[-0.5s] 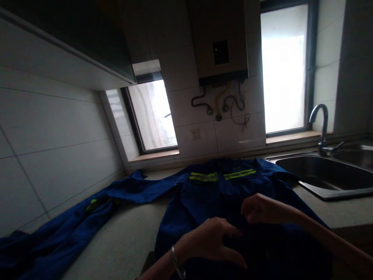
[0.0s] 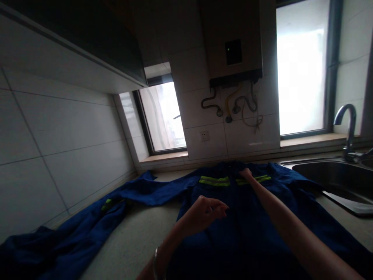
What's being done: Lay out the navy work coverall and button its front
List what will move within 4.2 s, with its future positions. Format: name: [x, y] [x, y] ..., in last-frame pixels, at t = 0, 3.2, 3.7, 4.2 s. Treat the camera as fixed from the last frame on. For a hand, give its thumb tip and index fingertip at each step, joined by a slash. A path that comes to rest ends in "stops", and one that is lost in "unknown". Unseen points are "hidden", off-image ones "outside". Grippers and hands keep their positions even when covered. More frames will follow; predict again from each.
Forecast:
navy work coverall with yellow-green stripes: [242, 214] [205, 223] [149, 221] [135, 217]
right hand: [241, 173]/[241, 174] [240, 149]/[244, 150] [197, 165]/[199, 168] [220, 190]/[221, 180]

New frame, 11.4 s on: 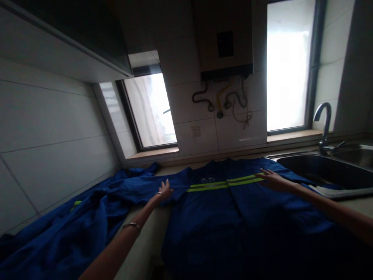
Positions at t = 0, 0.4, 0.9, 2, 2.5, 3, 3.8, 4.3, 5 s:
navy work coverall with yellow-green stripes: [242, 212] [241, 215] [237, 212] [241, 212] [242, 215] [244, 219] [244, 219] [240, 218] [232, 211]
right hand: [262, 180]/[260, 178] [231, 190]/[228, 182] [226, 183]/[226, 176] unknown

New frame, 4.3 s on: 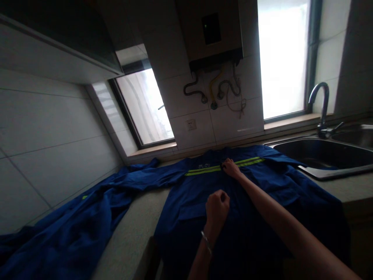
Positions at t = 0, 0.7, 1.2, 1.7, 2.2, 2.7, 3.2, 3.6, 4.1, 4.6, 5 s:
navy work coverall with yellow-green stripes: [234, 202] [227, 197] stops
left hand: [227, 194]/[229, 198] [218, 164]/[217, 164] [220, 164]/[220, 165] [220, 163]/[221, 162] stops

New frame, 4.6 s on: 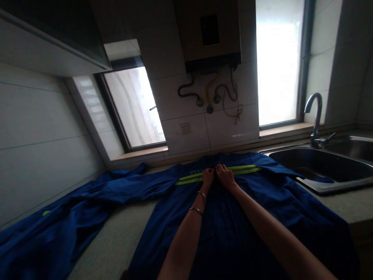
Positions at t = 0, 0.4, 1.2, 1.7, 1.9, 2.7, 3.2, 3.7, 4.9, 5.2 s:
left hand: [214, 170]/[215, 172] [214, 170]/[216, 170] [213, 170]/[216, 171] [214, 171]/[216, 170] [213, 169]/[216, 168] [214, 170]/[216, 172] [216, 168]/[217, 167] [220, 184]/[216, 187] stops
right hand: [219, 172]/[218, 173] [217, 172]/[216, 172] [218, 171]/[216, 170] [219, 172]/[217, 171] [219, 170]/[218, 170] [217, 171]/[216, 171] [221, 168]/[220, 166] [223, 165]/[223, 165] [222, 186]/[221, 188] [221, 184]/[220, 186]

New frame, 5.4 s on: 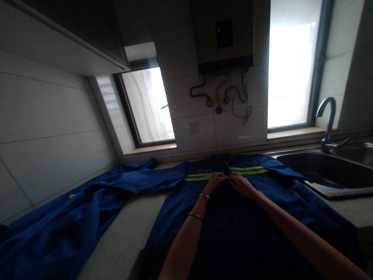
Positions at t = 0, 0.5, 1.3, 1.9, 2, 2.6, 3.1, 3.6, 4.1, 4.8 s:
navy work coverall with yellow-green stripes: [231, 208] [232, 209] [235, 212] [235, 212] [234, 212] [234, 212] [234, 212] [235, 213] [237, 215] [242, 221]
left hand: [226, 178]/[226, 181] [228, 175]/[228, 178] [235, 197]/[226, 199] [235, 194]/[226, 195] [235, 194]/[226, 195] [235, 193]/[226, 195] [233, 189]/[226, 194] [234, 188]/[229, 194] [231, 183]/[226, 192] [245, 220]/[234, 224]
right hand: [230, 181]/[228, 182] [230, 179]/[233, 175] [235, 189]/[234, 188] [237, 205]/[234, 207] [236, 204]/[234, 207] [236, 203]/[235, 205] [234, 199]/[234, 201] [234, 197]/[239, 190] [239, 204]/[239, 197] [243, 197]/[245, 195]

